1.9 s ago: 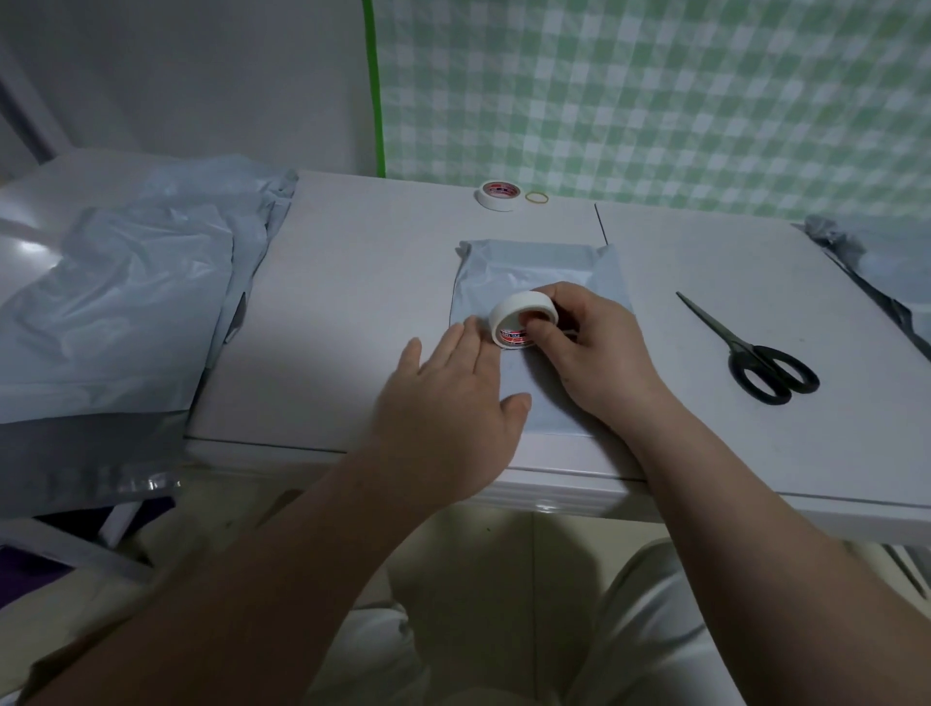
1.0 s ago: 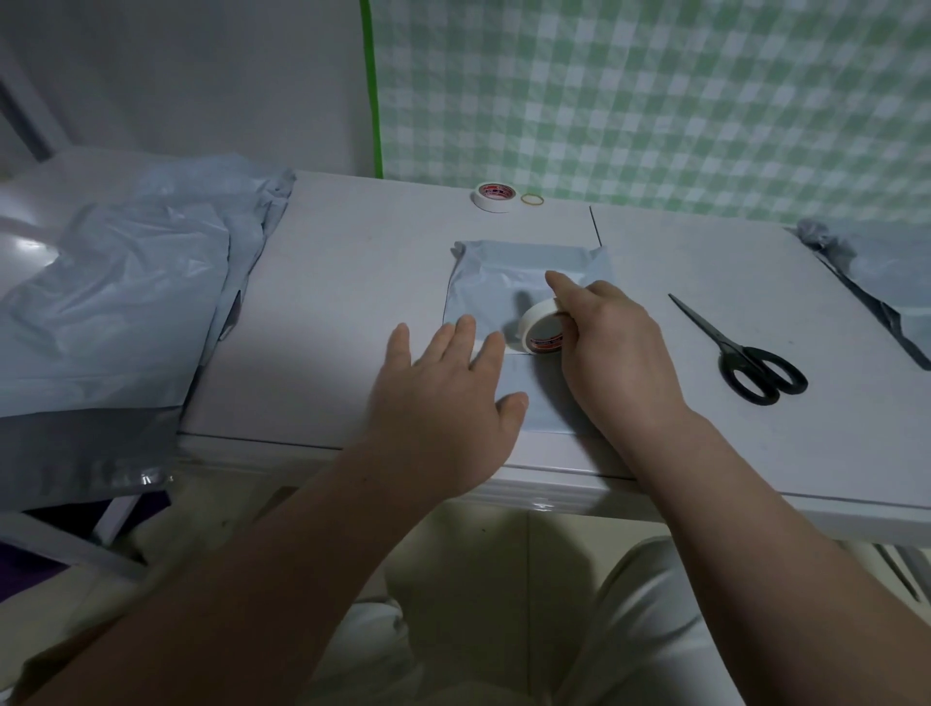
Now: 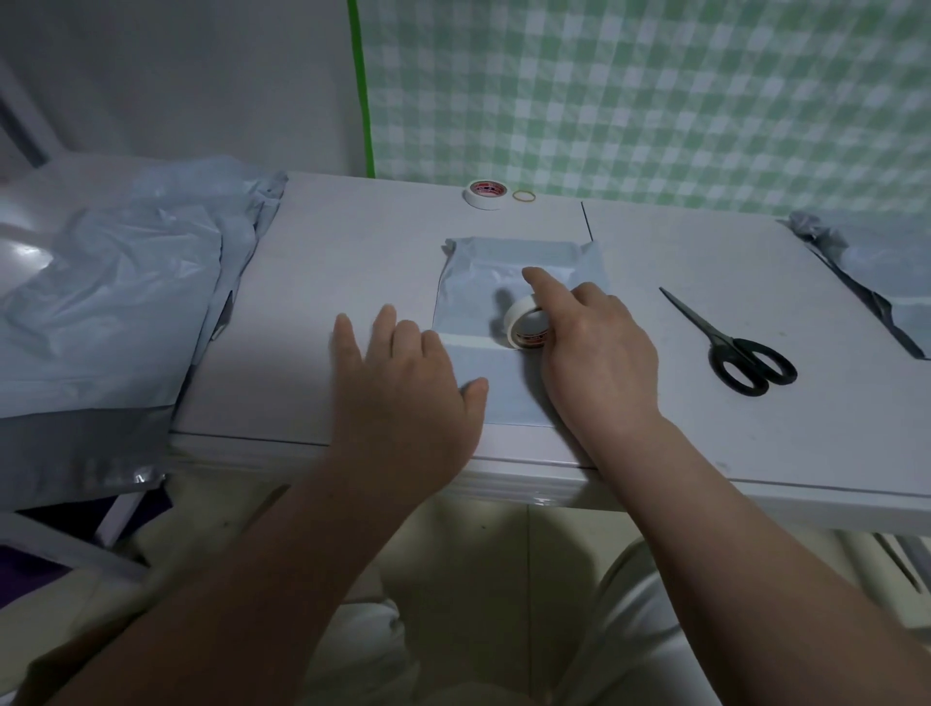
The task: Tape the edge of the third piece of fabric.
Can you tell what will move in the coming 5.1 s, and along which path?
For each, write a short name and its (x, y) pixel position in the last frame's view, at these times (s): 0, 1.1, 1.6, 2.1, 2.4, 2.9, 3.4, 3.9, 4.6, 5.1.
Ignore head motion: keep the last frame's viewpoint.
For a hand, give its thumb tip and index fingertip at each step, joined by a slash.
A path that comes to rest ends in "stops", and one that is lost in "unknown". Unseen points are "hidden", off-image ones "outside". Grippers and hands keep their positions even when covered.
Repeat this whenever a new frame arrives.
white tape roll: (529, 323) (551, 319) (558, 329) (557, 327) (556, 325) (579, 326) (592, 332) (590, 327) (597, 328) (634, 334)
left hand: (473, 377)/(413, 361) (521, 391)/(481, 352) (534, 386)/(505, 337) (529, 381)/(509, 340) (547, 385)/(506, 359) (544, 397)/(508, 388) (590, 380)/(537, 329) (602, 383)/(545, 344) (593, 395)/(552, 328) (589, 395)/(556, 326)
right hand: (568, 323)/(532, 268) (573, 295)/(539, 271) (583, 331)/(550, 294) (590, 327)/(559, 268) (589, 327)/(562, 265) (616, 327)/(584, 264) (623, 333)/(580, 270) (608, 326)/(594, 286) (625, 324)/(601, 277) (672, 339)/(630, 283)

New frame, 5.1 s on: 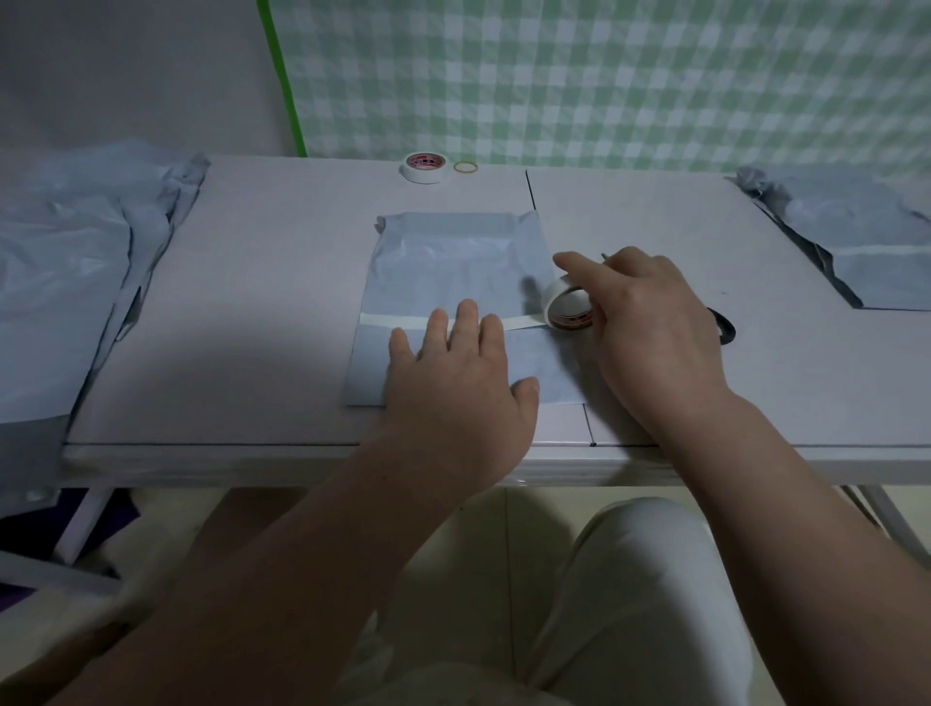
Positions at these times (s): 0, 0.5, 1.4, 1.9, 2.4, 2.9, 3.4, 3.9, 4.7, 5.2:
white tape roll: (570, 303) (564, 301) (586, 301) (596, 303) (584, 302) (570, 304) (577, 302) (558, 294) (523, 276) (519, 284)
black-handled scissors: (720, 325) (720, 325) (720, 325) (720, 325) (720, 325) (720, 325) (720, 325) (720, 325) (679, 260) (642, 371)
left hand: (525, 370)/(491, 301) (550, 362)/(525, 314) (558, 361)/(530, 293) (576, 357)/(547, 297) (582, 363)/(546, 311) (502, 351)/(485, 305) (409, 330)/(393, 300) (535, 304)/(543, 293) (508, 285)/(512, 284) (508, 292)/(513, 292)
right hand: (608, 305)/(563, 250) (590, 298)/(579, 247) (620, 307)/(590, 247) (629, 309)/(608, 246) (612, 305)/(586, 243) (595, 303)/(566, 268) (606, 307)/(561, 245) (597, 277)/(594, 237) (636, 274)/(650, 307) (639, 350)/(616, 433)

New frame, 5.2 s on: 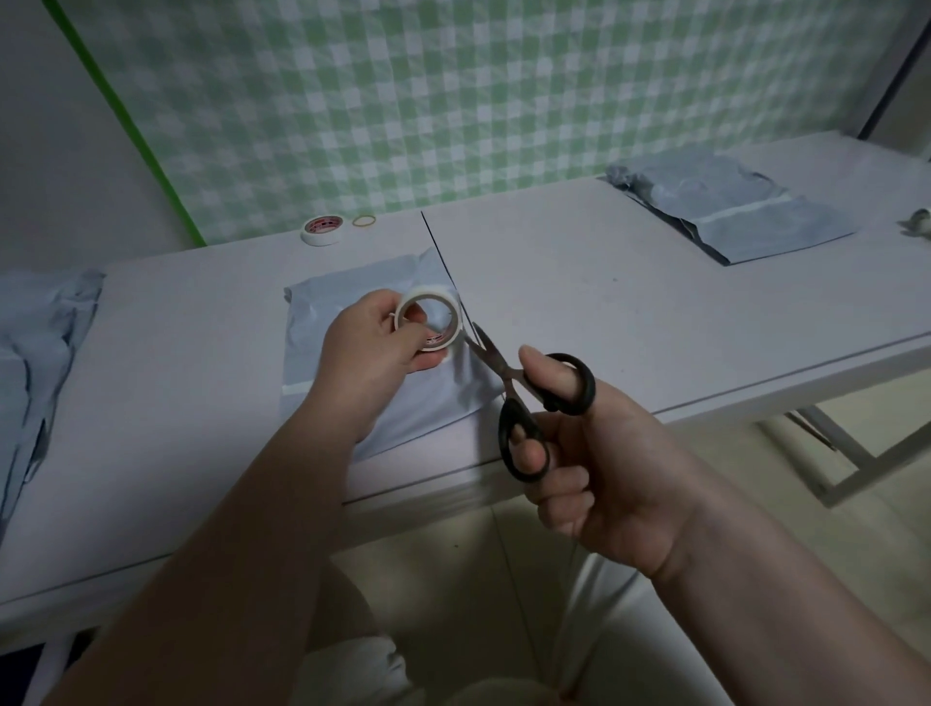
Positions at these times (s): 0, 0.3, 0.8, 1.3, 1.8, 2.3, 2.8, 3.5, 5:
white tape roll: (428, 319) (426, 317) (427, 318) (427, 317) (432, 313) (433, 316) (430, 317) (421, 317) (219, 364)
black-handled scissors: (511, 378) (511, 375) (516, 368) (510, 369) (510, 369) (497, 356) (492, 369) (532, 312) (539, 316)
left hand: (421, 328)/(423, 328) (422, 330)/(427, 324) (419, 330)/(426, 326) (417, 330)/(427, 324) (423, 318)/(429, 315) (427, 330)/(430, 322) (414, 332)/(426, 330) (408, 320)/(422, 320) (348, 409)/(324, 359)
right hand: (518, 358)/(526, 436) (517, 355)/(525, 427) (518, 347)/(527, 418) (512, 349)/(521, 416) (526, 343)/(529, 430) (502, 326)/(501, 393) (489, 343)/(490, 394) (494, 333)/(528, 368) (431, 378)/(445, 356)

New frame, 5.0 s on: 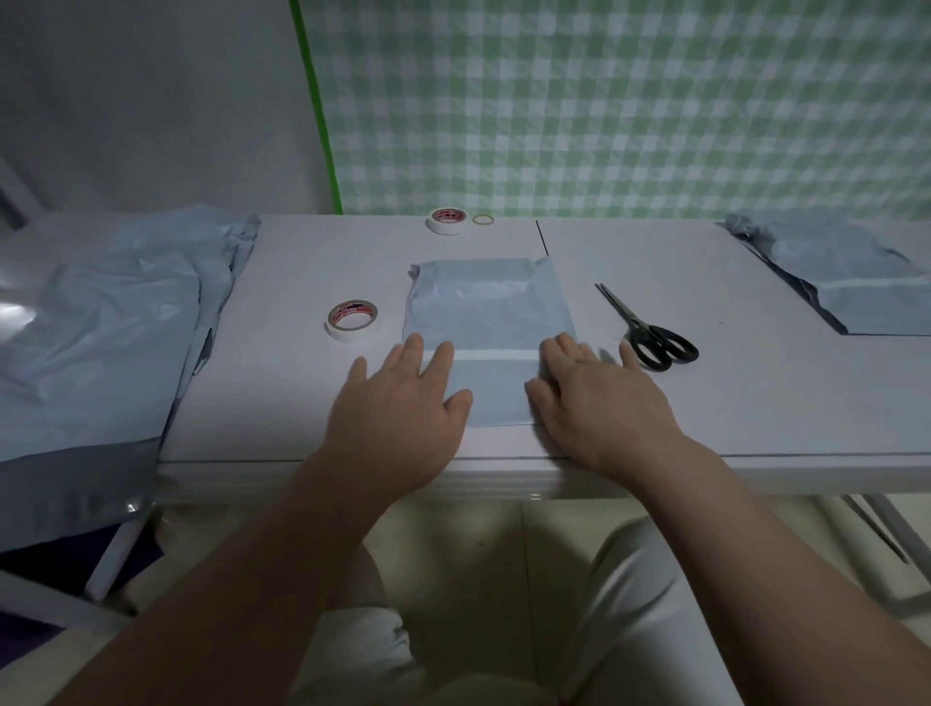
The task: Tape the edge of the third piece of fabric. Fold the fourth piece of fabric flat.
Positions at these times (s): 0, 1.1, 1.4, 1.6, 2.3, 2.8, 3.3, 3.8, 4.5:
folded pale blue plastic mailer: (487, 339) (573, 286) (765, 230) (877, 240) (917, 284) (908, 277) outside (710, 188) (710, 188)
pale blue plastic mailer with grey flap: (90, 386) (90, 386) (90, 386) (90, 386) (90, 386) (90, 386) (90, 386) (90, 386) (18, 359)
left hand: (460, 380)/(442, 333) (552, 273)/(529, 237) (730, 223)/(747, 183) (837, 243)/(865, 211) (845, 288)/(854, 266) (841, 311)/(825, 284) (831, 315)/(800, 305) (590, 243)/(589, 234) (193, 315)/(183, 316)
right hand: (536, 372)/(547, 356) (569, 244)/(558, 257) (767, 183)/(731, 189) (883, 203)/(846, 208) (896, 262)/(918, 261) (929, 282)/(921, 277) (867, 322)/(897, 313) (625, 231)/(634, 261) (349, 338)/(352, 310)

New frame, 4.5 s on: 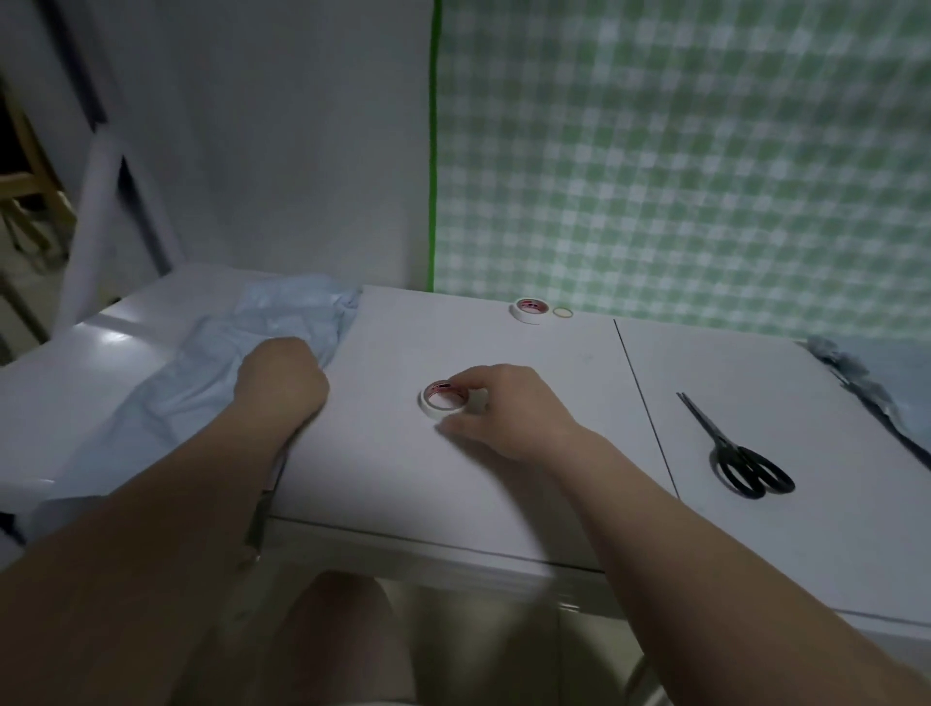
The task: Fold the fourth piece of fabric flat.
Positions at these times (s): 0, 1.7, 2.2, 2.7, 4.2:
pale blue plastic mailer with grey flap: (182, 408) hidden hidden (627, 386) (635, 459)
right hand: (444, 418)/(446, 391) (384, 309)/(359, 346) (553, 220)/(489, 258) (625, 322)/(590, 314) (653, 395)/(629, 353)

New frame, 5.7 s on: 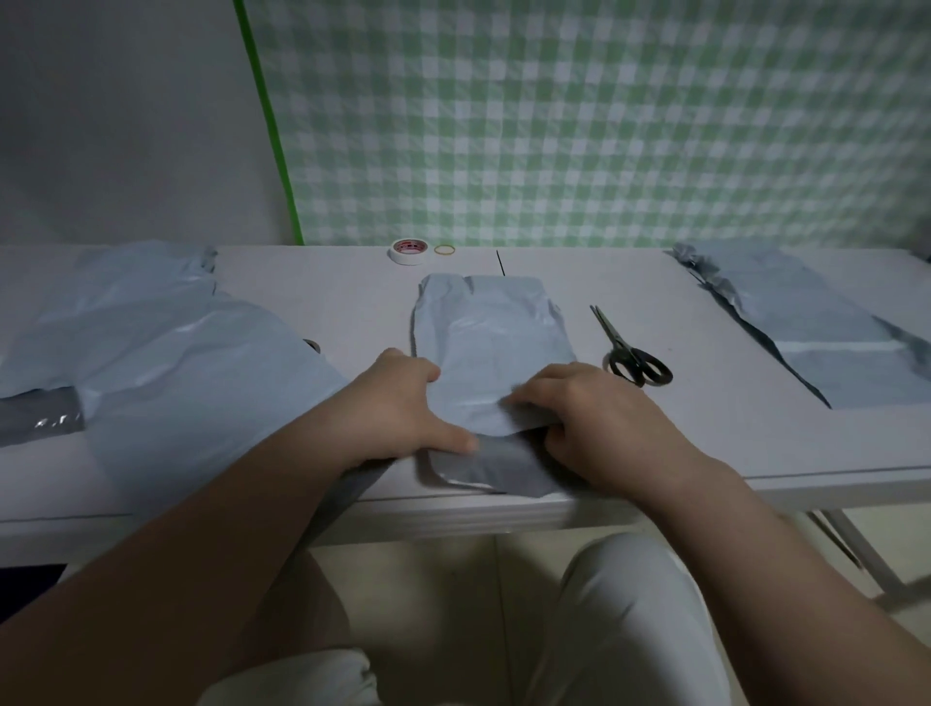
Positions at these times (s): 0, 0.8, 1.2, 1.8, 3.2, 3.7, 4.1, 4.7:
pale blue plastic mailer with grey flap: (498, 378) (504, 402) (500, 412) (509, 409) (512, 358) (499, 354) stops
left hand: (492, 450)/(445, 395) (448, 433)/(454, 424) (535, 367)/(549, 338) (498, 376)/(509, 327) (445, 347)/(438, 387) (431, 347)/(422, 377) (435, 365)/(444, 340) (421, 382)/(415, 384)
right hand: (558, 426)/(507, 397) (615, 450)/(593, 441) (572, 365)/(572, 383) (509, 352)/(497, 327) (579, 367)/(593, 392) (582, 361)/(591, 388) (584, 359)/(584, 370) (587, 366)/(558, 338)

